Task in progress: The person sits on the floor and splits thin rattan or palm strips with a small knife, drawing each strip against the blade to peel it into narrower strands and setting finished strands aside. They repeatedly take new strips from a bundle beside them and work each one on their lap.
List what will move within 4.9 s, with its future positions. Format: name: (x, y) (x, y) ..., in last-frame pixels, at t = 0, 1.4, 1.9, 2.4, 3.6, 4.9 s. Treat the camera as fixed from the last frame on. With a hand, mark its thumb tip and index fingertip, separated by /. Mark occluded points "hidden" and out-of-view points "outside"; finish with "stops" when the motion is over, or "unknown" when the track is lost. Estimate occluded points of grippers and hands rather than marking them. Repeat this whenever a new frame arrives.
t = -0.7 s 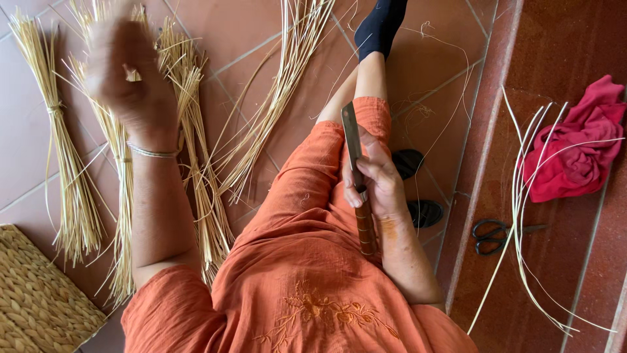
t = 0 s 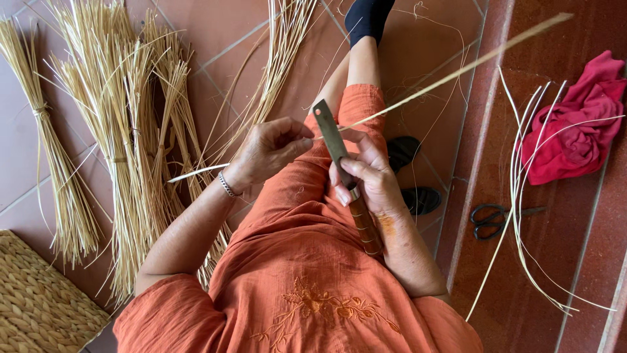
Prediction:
wooden-handled knife: (348, 177) (426, 154) (392, 162) (326, 185) (347, 170) (408, 145)
single thin rattan strip: (372, 117) (282, 148) (284, 131) (324, 142) (301, 170) (265, 151)
left hand: (308, 145)/(308, 140) (227, 170)/(230, 164) (244, 158)/(249, 153) (286, 172)/(289, 167) (269, 192)/(275, 191) (251, 167)/(256, 168)
right hand: (347, 161)/(339, 132) (436, 134)/(431, 108) (399, 144)/(391, 116) (319, 168)/(315, 154) (345, 154)/(346, 145) (411, 129)/(409, 106)

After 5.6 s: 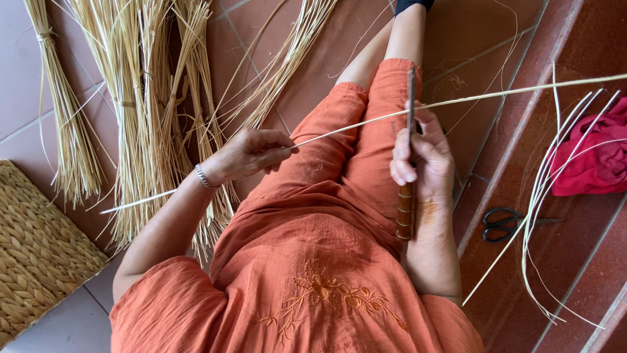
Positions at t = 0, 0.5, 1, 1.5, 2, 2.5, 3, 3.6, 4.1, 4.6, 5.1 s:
wooden-handled knife: (409, 152) (345, 182) (402, 165) (425, 163) (420, 163) (467, 157) (375, 167) (380, 164) (382, 181) (355, 178) (382, 178)
single thin rattan strip: (362, 123) (389, 120) (359, 130) (311, 137) (280, 147) (258, 131) (307, 138) (311, 142) (313, 127) (366, 119) (359, 121)
left hand: (291, 154)/(297, 152) (301, 157)/(307, 157) (262, 159)/(271, 158) (247, 154)/(256, 148) (267, 154)/(276, 151) (252, 140)/(260, 139) (282, 157)/(287, 158) (279, 163)/(286, 161) (291, 151)/(297, 152) (319, 157)/(327, 163) (318, 154)/(326, 158)
right hand: (417, 135)/(409, 104) (345, 162)/(332, 143) (412, 146)/(408, 119) (434, 145)/(433, 116) (433, 147)/(431, 115) (485, 147)/(486, 109) (377, 151)/(398, 108) (385, 150)/(399, 116) (389, 164)/(391, 112) (354, 166)/(357, 126) (389, 155)/(388, 119)

